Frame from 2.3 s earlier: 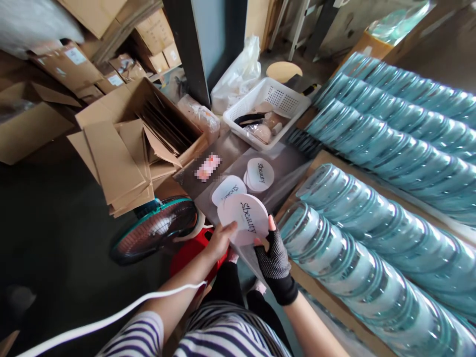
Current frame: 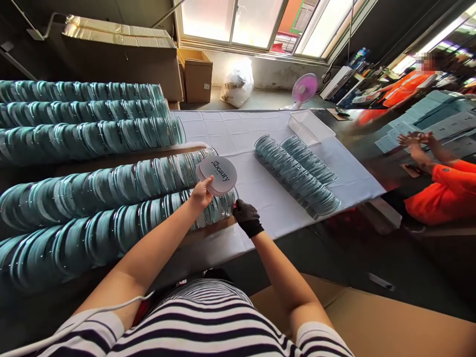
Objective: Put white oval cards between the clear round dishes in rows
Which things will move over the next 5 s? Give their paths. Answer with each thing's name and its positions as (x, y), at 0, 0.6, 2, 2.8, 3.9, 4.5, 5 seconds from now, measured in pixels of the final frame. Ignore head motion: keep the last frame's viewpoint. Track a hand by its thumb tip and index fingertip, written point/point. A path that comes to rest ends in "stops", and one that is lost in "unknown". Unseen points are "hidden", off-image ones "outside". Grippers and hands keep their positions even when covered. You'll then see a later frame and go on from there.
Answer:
stack of white oval cards: (217, 175) (217, 180) (194, 220) (195, 199) (183, 179) (209, 175) (208, 177)
left hand: (213, 176)/(213, 172) (214, 181)/(212, 176) (194, 228)/(209, 223) (188, 201)/(190, 198) (179, 185)/(179, 182) (201, 179)/(202, 174) (202, 179)/(203, 174)
right hand: (235, 204)/(235, 206) (242, 185)/(242, 178) (229, 210)/(219, 210) (249, 207)/(243, 206) unknown

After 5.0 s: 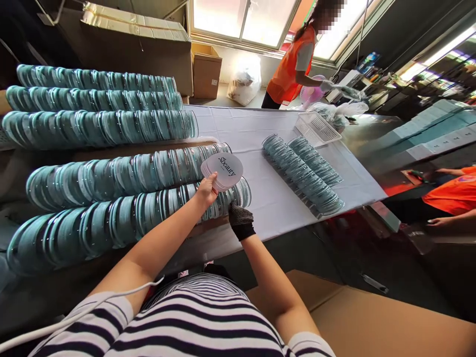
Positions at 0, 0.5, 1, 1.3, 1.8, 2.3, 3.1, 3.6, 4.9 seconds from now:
stack of white oval cards: (222, 171) (225, 172) (208, 177) (201, 170) (201, 170) (198, 170) (188, 177) (181, 172) (180, 175)
white oval card: hidden hidden (249, 172) (232, 226) (218, 205) hidden hidden hidden hidden
white oval card: hidden hidden hidden hidden hidden hidden (203, 178) (215, 229) hidden
left hand: (217, 173)/(217, 168) (220, 174)/(220, 170) (205, 178)/(203, 175) (195, 171)/(193, 169) (196, 174)/(194, 171) (193, 174)/(192, 171) (196, 181)/(195, 178) (177, 173)/(174, 172) (178, 177)/(177, 175)
right hand: (230, 206)/(230, 208) (246, 181)/(246, 176) (250, 188)/(249, 188) (243, 228)/(243, 232) (225, 212)/(226, 212) (219, 208)/(219, 209) (210, 184)/(213, 173) (221, 234)/(221, 229) (204, 190)/(208, 181)

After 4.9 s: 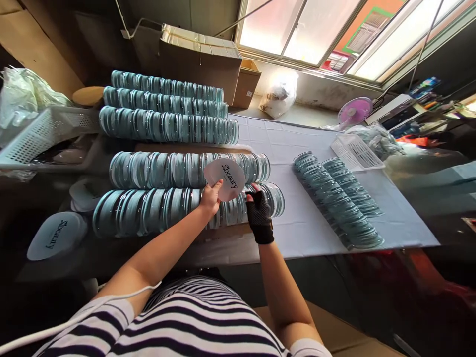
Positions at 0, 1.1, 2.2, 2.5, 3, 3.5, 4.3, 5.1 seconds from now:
stack of white oval cards: (225, 178) (207, 180) (197, 184) (189, 174) (187, 176) (188, 177) (172, 177) (166, 173)
white oval card: hidden hidden (212, 188) (231, 208) (201, 213) hidden hidden hidden
white oval card: hidden hidden hidden hidden hidden hidden (212, 184) (183, 211)
left hand: (224, 180)/(222, 178) (204, 179)/(203, 176) (205, 189)/(204, 186) (187, 175)/(186, 173) (185, 175)/(184, 173) (185, 177)/(184, 175) (171, 177)/(171, 174) (162, 174)/(161, 170)
right hand: (246, 196)/(248, 188) (221, 225)/(224, 224) (213, 199)/(214, 185) (232, 218)/(237, 213) (203, 223)/(207, 220) (199, 222)/(199, 220) (212, 200)/(217, 194) (187, 221)/(190, 221)

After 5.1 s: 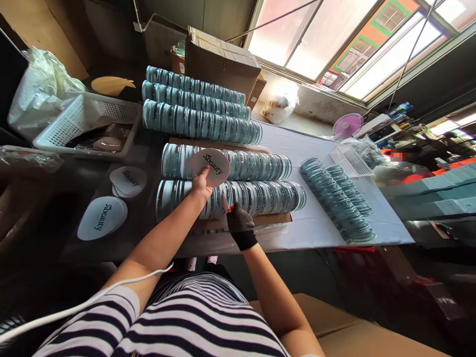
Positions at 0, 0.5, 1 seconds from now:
left hand: (208, 167)/(206, 164) (208, 168)/(206, 166) (216, 175)/(214, 174)
right hand: (230, 211)/(230, 211) (222, 210)/(217, 210) (224, 185)/(222, 171)

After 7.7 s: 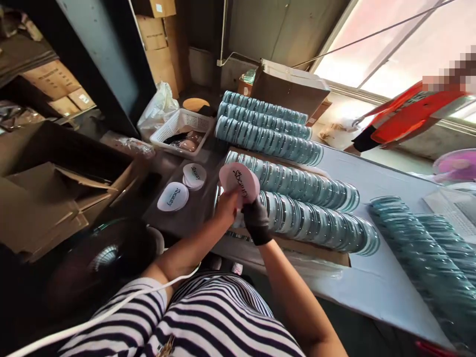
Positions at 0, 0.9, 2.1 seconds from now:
right hand: (239, 206)/(238, 197) (233, 244)/(231, 224) (209, 222)/(210, 223)

